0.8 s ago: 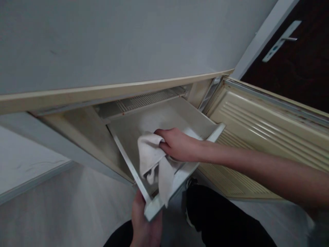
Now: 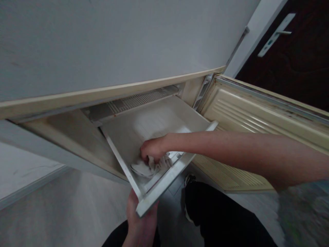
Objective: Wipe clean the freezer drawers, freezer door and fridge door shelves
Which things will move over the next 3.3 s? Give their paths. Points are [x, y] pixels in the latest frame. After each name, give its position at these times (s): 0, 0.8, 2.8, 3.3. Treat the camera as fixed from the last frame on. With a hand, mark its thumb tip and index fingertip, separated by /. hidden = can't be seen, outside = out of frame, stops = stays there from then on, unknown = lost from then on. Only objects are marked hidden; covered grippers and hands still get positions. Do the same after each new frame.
white cleaning cloth: [151, 167] [185, 167] [172, 174] [177, 177]
large translucent freezer drawer: [154, 137] [153, 139] [139, 122] [139, 122]
left hand: [139, 184]/[142, 175] [133, 180]/[135, 170] unknown
right hand: [157, 162]/[150, 167] [184, 151]/[187, 152] [172, 156]/[171, 161] [178, 162]/[176, 166]

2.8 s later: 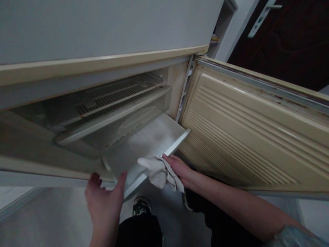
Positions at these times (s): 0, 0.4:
white cleaning cloth: [160, 172] [167, 174]
right hand: [160, 154]/[159, 159] [167, 158]/[165, 164]

